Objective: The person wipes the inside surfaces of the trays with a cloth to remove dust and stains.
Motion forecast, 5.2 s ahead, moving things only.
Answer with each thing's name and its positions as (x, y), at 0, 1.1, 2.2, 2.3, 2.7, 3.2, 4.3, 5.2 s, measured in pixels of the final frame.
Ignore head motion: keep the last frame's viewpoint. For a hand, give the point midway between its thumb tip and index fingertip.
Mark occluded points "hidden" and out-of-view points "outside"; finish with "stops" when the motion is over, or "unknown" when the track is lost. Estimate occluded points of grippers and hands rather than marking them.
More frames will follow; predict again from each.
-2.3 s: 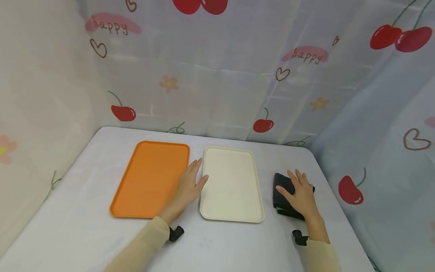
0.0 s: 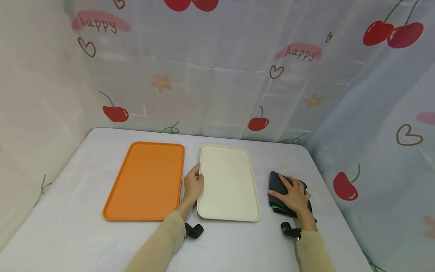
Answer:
cream plastic tray: (228, 182) (228, 182) (233, 170) (233, 169) (233, 168) (232, 166) (236, 169) (239, 171)
dark gray and green cloth: (287, 194) (282, 197) (279, 167) (276, 164) (267, 154) (263, 152) (252, 150) (229, 149)
left hand: (202, 168) (203, 167) (204, 159) (204, 159) (204, 157) (203, 156) (207, 156) (210, 158)
right hand: (277, 183) (275, 185) (276, 150) (274, 147) (266, 137) (261, 134) (246, 132) (218, 131)

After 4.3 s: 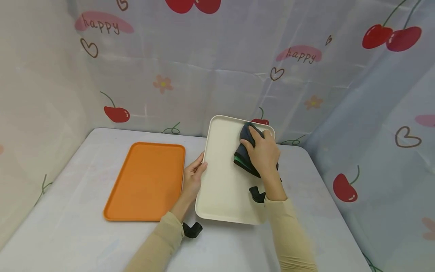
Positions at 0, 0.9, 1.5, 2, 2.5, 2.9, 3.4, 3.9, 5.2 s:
dark gray and green cloth: (253, 150) (229, 148) (229, 149) (239, 150) (253, 153) (262, 156) (262, 156) (261, 156) (233, 157)
right hand: (247, 133) (219, 132) (219, 133) (231, 134) (248, 134) (258, 136) (261, 137) (259, 137) (226, 140)

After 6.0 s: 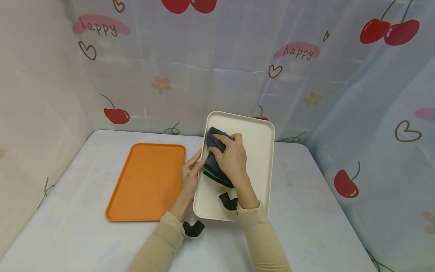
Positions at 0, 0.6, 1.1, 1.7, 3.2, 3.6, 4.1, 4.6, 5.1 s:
cream plastic tray: (236, 165) (233, 165) (230, 164) (227, 162) (230, 163) (231, 163) (234, 165) (232, 165) (230, 163)
dark gray and green cloth: (222, 158) (232, 157) (244, 159) (252, 160) (238, 162) (228, 162) (217, 165) (217, 165) (221, 167)
left hand: (206, 154) (203, 153) (200, 152) (197, 151) (200, 151) (202, 152) (204, 153) (202, 153) (200, 151)
right hand: (214, 141) (227, 140) (243, 140) (255, 140) (239, 141) (225, 143) (208, 148) (206, 148) (212, 150)

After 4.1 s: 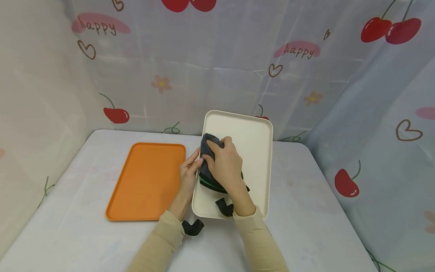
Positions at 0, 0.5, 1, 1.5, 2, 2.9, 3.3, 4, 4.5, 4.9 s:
cream plastic tray: (234, 165) (232, 165) (230, 162) (227, 161) (225, 159) (226, 159) stops
dark gray and green cloth: (217, 165) (217, 165) (221, 166) (235, 167) (252, 168) (252, 168) (246, 169) (221, 170) (213, 173) (213, 173)
left hand: (204, 152) (202, 152) (200, 151) (197, 150) (194, 149) (195, 149) stops
right hand: (208, 148) (206, 148) (213, 149) (228, 150) (251, 148) (252, 148) (245, 149) (214, 152) (202, 156) (203, 156)

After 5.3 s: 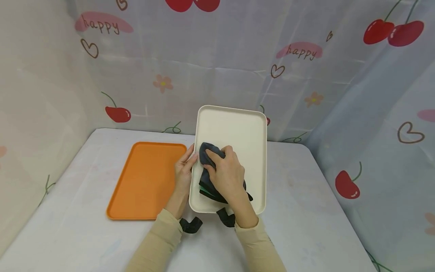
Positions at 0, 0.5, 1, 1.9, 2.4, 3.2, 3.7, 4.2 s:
dark gray and green cloth: (218, 174) (231, 175) (249, 177) (254, 178) (249, 180) (225, 181) (210, 186) (210, 186)
right hand: (208, 157) (223, 158) (246, 158) (252, 158) (247, 159) (217, 163) (199, 170) (199, 169)

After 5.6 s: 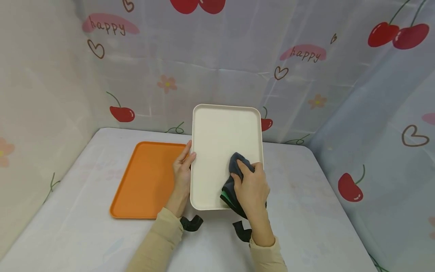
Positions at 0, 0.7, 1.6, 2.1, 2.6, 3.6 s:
dark gray and green cloth: (241, 187) (256, 189) (243, 190) (227, 192) (214, 196) (214, 197)
right hand: (237, 167) (254, 169) (241, 170) (220, 173) (202, 179) (204, 179)

